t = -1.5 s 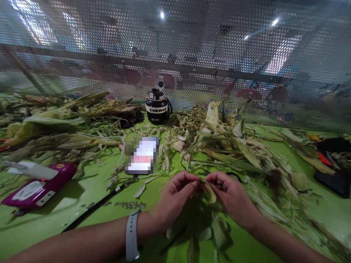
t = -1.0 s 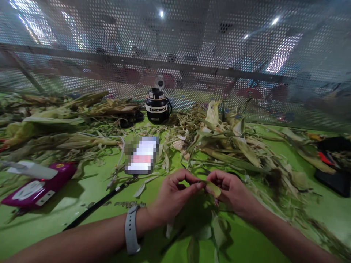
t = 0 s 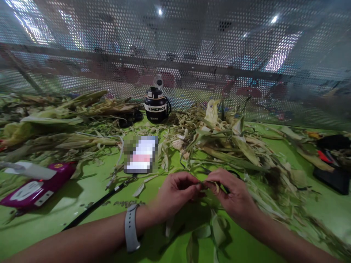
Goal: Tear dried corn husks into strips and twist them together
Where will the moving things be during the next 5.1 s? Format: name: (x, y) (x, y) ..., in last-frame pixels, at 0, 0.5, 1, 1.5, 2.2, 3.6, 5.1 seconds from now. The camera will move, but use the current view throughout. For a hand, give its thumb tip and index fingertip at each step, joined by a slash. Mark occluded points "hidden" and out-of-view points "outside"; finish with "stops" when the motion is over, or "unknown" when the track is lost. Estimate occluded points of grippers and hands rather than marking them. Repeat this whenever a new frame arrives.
small twisted corn husk piece: (206, 186) (206, 189) (199, 176) (202, 180) (200, 178) stops
left hand: (205, 188)/(201, 189) (208, 194)/(201, 195) (199, 181)/(192, 180) (204, 185)/(197, 186) (203, 182)/(197, 185) (200, 181)/(196, 181) (203, 184)/(202, 184)
right hand: (208, 183)/(205, 186) (208, 186)/(206, 191) (206, 186)/(206, 183) (205, 189)/(204, 191) (205, 182)/(204, 189) (206, 187)/(205, 182) (203, 180)/(206, 171)

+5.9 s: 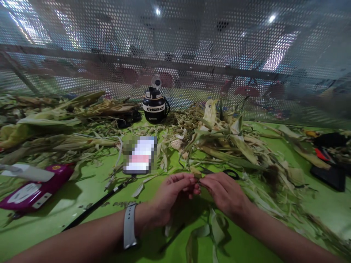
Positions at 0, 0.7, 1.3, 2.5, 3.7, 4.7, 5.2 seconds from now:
left hand: (197, 180)/(196, 182) (201, 182)/(198, 180) (196, 179)/(194, 182) (196, 182)/(193, 179) (198, 182)/(194, 178) (206, 186)/(201, 187) (198, 183)/(197, 185)
right hand: (206, 188)/(197, 183) (205, 183)/(205, 171) (205, 185)/(199, 183) (204, 181)/(201, 183) (201, 183)/(198, 181) (206, 171)/(207, 179) (204, 174)/(205, 179)

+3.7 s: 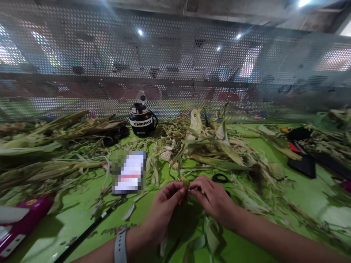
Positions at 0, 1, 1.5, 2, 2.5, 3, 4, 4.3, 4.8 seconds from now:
left hand: (189, 191)/(186, 188) (196, 195)/(192, 196) (190, 192)/(190, 194) (186, 187)/(185, 188) (188, 190)/(186, 188) (188, 189)/(186, 187) (189, 189)/(188, 188) (189, 190)/(188, 187) (189, 188)/(189, 185)
right hand: (192, 192)/(190, 190) (195, 179)/(198, 186) (195, 182)/(196, 187) (192, 193)/(191, 187) (193, 189)/(192, 188) (191, 188)/(192, 186) (191, 192)/(195, 194) (192, 190)/(194, 193) (190, 187)/(195, 195)

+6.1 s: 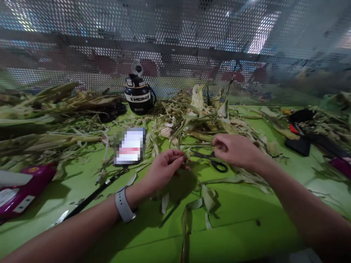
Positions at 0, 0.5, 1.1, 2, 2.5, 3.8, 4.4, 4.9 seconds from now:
small twisted corn husk piece: (187, 156) (184, 152) (177, 145) (182, 149) (182, 149) (191, 162) stops
black scissors: (212, 159) (211, 158) (214, 155) (204, 162) (209, 156) stops
left hand: (188, 158)/(186, 157) (183, 154)/(183, 155) (176, 146)/(173, 146) (182, 152)/(176, 150) (180, 149)/(177, 146) (192, 161)/(191, 162) (191, 163)/(187, 166) (190, 161)/(186, 166)
right hand: (215, 152)/(215, 150) (225, 164)/(224, 160) (213, 167)/(216, 156) (202, 174)/(209, 167) (205, 164)/(214, 160) (193, 162)/(197, 168) (190, 163)/(195, 171) (191, 164)/(194, 172)

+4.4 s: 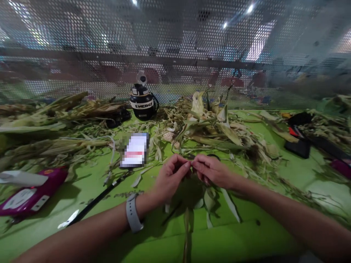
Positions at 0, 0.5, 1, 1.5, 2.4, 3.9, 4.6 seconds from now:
small twisted corn husk piece: (191, 164) (190, 164) (192, 164) (204, 147) (204, 146) (200, 153) (199, 154)
narrow pale corn husk strip: hidden hidden hidden hidden (184, 148) (198, 155) (197, 155)
left hand: (192, 164)/(189, 168) (191, 162)/(188, 168) (190, 163)/(188, 166) (197, 173)/(195, 180) (181, 156)/(184, 143) (197, 150)/(193, 152) (195, 149)/(196, 150)
right hand: (191, 165)/(196, 172) (192, 166)/(195, 174) (194, 165)/(196, 171) (205, 147)/(206, 154) (206, 146)/(206, 153) (200, 154)/(204, 160) (199, 156)/(204, 162)

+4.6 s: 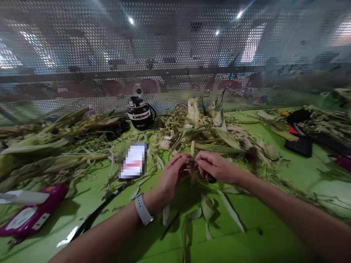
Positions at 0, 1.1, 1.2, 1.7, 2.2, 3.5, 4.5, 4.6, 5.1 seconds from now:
narrow pale corn husk strip: (192, 162) (193, 164) (192, 164) (191, 160) (196, 157) (191, 155) (187, 164) stops
left hand: (189, 156)/(191, 157) (196, 163)/(195, 160) (196, 162)/(194, 160) (196, 162)/(193, 161) (196, 165)/(197, 164) (195, 159)/(193, 166) (194, 169)/(194, 172) stops
right hand: (194, 163)/(199, 168) (196, 164)/(201, 170) (198, 164)/(201, 168) (196, 172)/(195, 173) (197, 161)/(196, 162) (196, 164)/(195, 163) (197, 165)/(195, 167) (198, 163)/(196, 166) (197, 169)/(193, 167)

